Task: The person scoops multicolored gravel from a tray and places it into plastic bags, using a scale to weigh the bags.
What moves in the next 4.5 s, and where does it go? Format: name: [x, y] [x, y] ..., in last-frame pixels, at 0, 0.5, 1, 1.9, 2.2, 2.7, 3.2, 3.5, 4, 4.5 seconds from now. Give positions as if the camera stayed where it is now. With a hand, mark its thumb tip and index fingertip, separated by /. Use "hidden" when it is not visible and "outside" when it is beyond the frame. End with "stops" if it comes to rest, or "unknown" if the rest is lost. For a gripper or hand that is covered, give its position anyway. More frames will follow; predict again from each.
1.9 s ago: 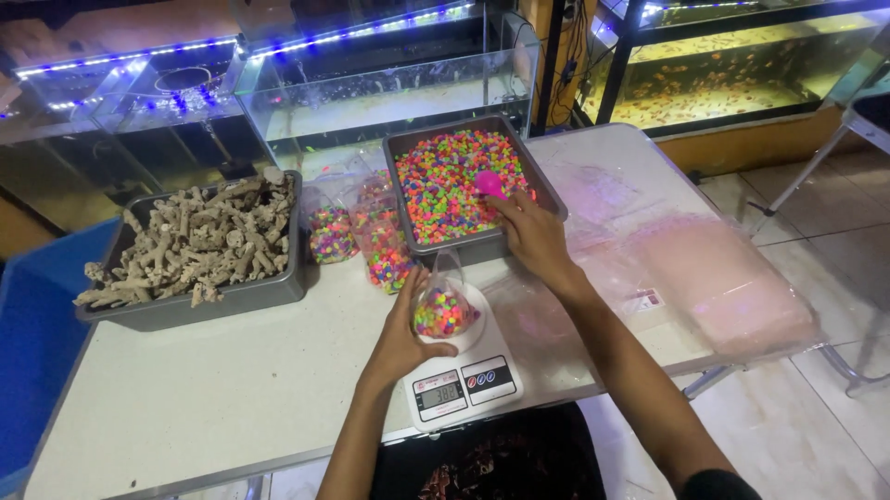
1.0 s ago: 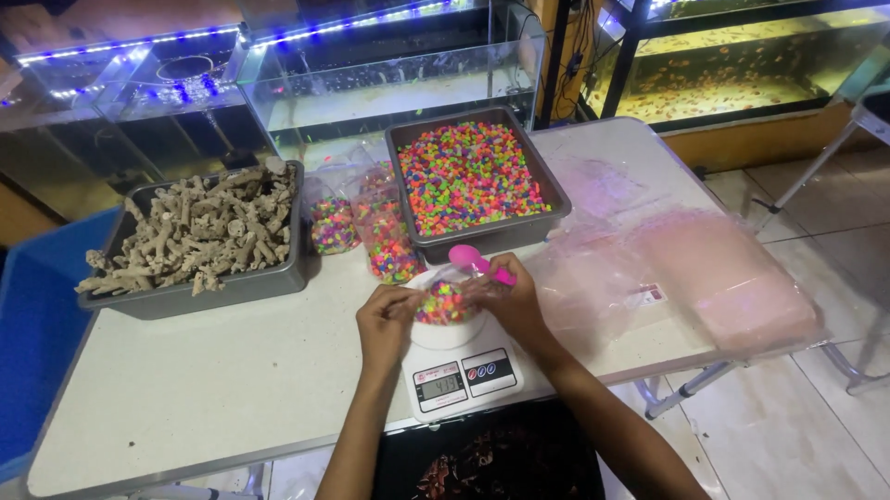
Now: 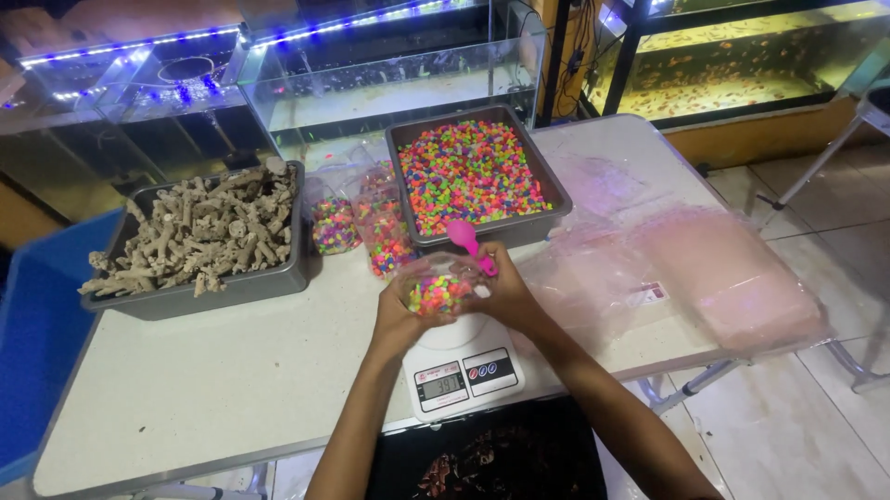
pink plastic scoop: [470, 244] [478, 243] [529, 247] [522, 256] [495, 278] [458, 295] [454, 298] stops
left hand: [459, 321]/[429, 262] [464, 329]/[430, 261] [459, 348]/[403, 258] [427, 320]/[401, 283] [442, 330]/[416, 292] [436, 328]/[418, 301] [435, 325]/[416, 293] stops
right hand: [449, 313]/[475, 257] [459, 302]/[479, 255] [526, 263]/[529, 257] [541, 268]/[527, 256] [521, 286]/[499, 278] [466, 299]/[458, 295] [463, 315]/[452, 308] stops

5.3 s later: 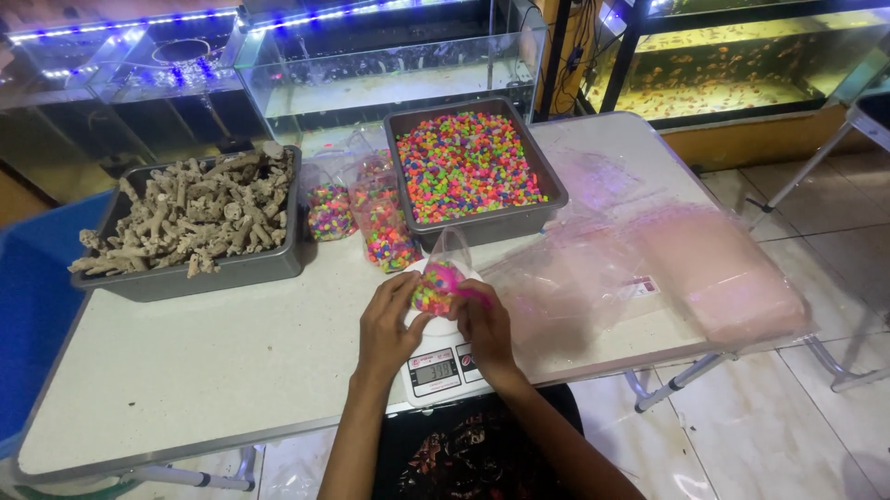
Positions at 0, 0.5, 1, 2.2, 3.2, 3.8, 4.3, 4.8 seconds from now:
pink plastic scoop: [460, 286] [466, 288] [464, 291] [551, 263] [528, 203] [522, 207] [523, 208] [499, 225]
left hand: [433, 311]/[418, 274] [451, 328]/[415, 270] [443, 330]/[412, 271] [465, 344]/[415, 253] [450, 312]/[420, 247] [442, 318]/[407, 240] [419, 300]/[392, 241] [441, 308]/[408, 241]
right hand: [476, 295]/[461, 288] [487, 299]/[471, 290] [485, 305]/[469, 293] [595, 280]/[580, 272] [532, 216]/[518, 205] [524, 224]/[509, 211] [526, 224]/[512, 211] [498, 243]/[491, 242]

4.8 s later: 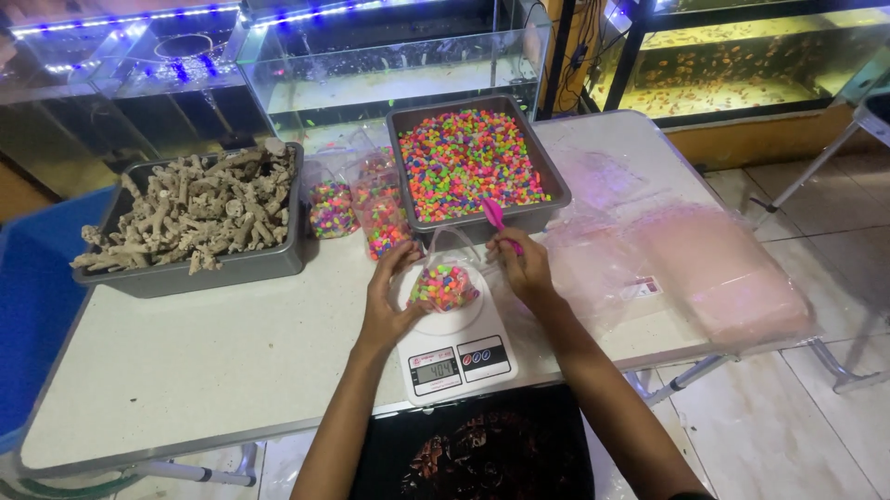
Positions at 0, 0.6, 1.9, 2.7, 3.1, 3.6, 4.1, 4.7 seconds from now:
pink plastic scoop: [501, 224] [504, 221] [503, 220] [462, 275] [452, 272] [448, 272] [447, 277] [458, 266]
left hand: [442, 307]/[410, 239] [486, 284]/[477, 266] [424, 311]/[412, 248] [443, 324]/[426, 255] [435, 311]/[423, 290] [432, 302]/[427, 284] [428, 297]/[421, 297] [425, 291]/[418, 287]
right hand: [500, 241]/[492, 240] [509, 239]/[498, 238] [509, 239]/[496, 224] [458, 263]/[458, 272] [460, 263]/[453, 273] [465, 261]/[450, 267] [458, 265]/[443, 276] [477, 254]/[462, 258]

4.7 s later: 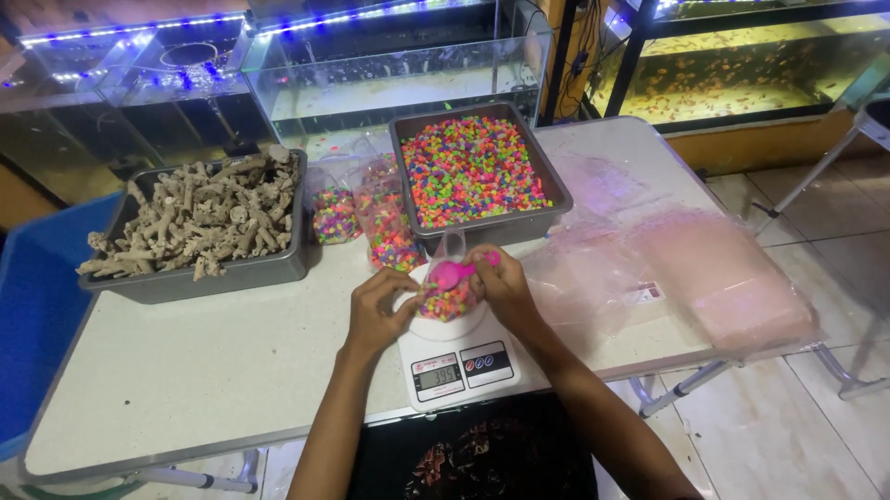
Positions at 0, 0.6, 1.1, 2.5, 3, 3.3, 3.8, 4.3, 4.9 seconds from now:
pink plastic scoop: [460, 271] [471, 256] [512, 165] [547, 205] [539, 207] [538, 208] [536, 209] [517, 221] [449, 279]
left hand: [427, 296]/[420, 291] [429, 308]/[413, 264] [446, 330]/[413, 251] [404, 313]/[385, 240] [406, 306]/[386, 244] [430, 316]/[400, 243] [456, 335]/[420, 250] [457, 335]/[422, 250] [458, 339]/[431, 255]
right hand: [478, 259]/[463, 263] [502, 241]/[486, 244] [508, 192]/[493, 174] [542, 224]/[532, 213] [533, 229]/[524, 217] [532, 229]/[523, 218] [533, 230]/[523, 217] [539, 228]/[521, 227] [450, 272]/[444, 277]

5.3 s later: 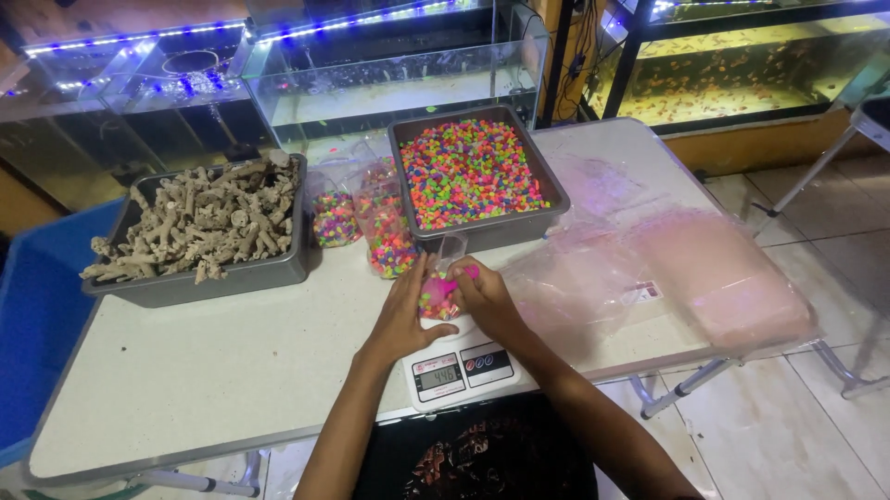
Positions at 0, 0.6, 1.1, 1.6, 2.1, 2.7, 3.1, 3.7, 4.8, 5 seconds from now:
pink plastic scoop: [446, 285] [483, 228] [515, 182] [511, 200] stops
clear bag of colored gravel: [442, 292] [446, 291] [443, 288] [434, 286] [472, 343] [469, 354] [366, 305] [339, 277] [335, 245] [335, 243]
left hand: [463, 335]/[427, 255] [460, 334]/[421, 253] [458, 327]/[418, 249] [447, 327]/[399, 252] [475, 382]/[465, 319] [473, 384]/[458, 340] [371, 329]/[353, 316] [342, 296]/[322, 279] [332, 259]/[327, 238] [337, 256]/[326, 239]
right hand: [455, 272]/[441, 282] [512, 219]/[494, 221] [528, 199]/[516, 183] [505, 262]/[522, 216] [475, 381]/[486, 326] [471, 381]/[476, 340] [481, 361]/[488, 318] [503, 346]/[512, 315] [504, 341]/[512, 324] [502, 344]/[511, 324]

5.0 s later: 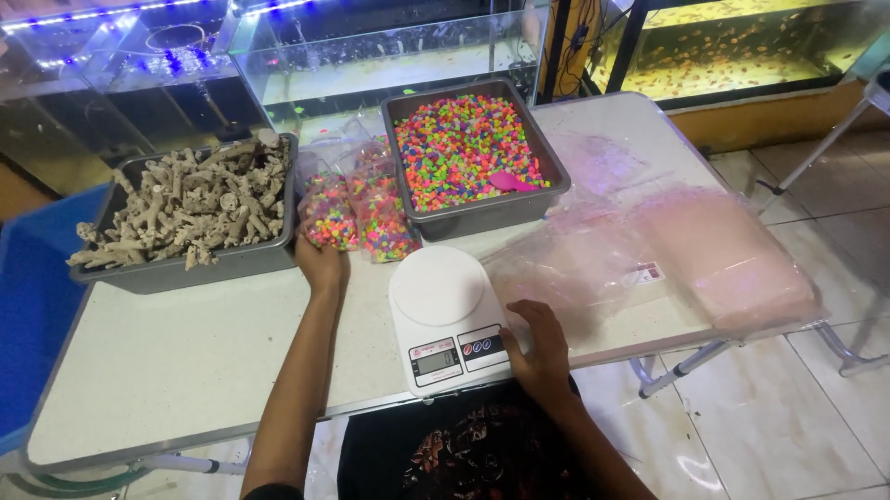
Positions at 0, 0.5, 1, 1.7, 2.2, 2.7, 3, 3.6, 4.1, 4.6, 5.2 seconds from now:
clear bag of colored gravel: [330, 226] [335, 231] [335, 232] [333, 216] [327, 203] [327, 191] stops
clear bag of colored gravel: [387, 233] [387, 233] [387, 233] [387, 233] [387, 233] [387, 233] [387, 233] [387, 233] [387, 233] [390, 224] [388, 215]
left hand: [332, 240]/[320, 223] [336, 251]/[300, 230] [342, 276]/[309, 255] [329, 231]/[341, 222] [336, 224]/[335, 209] [341, 209]/[335, 196] [332, 198]/[332, 190] [324, 194]/[335, 188] [383, 274]/[365, 221] [395, 245]/[369, 230] [391, 231]/[370, 221]

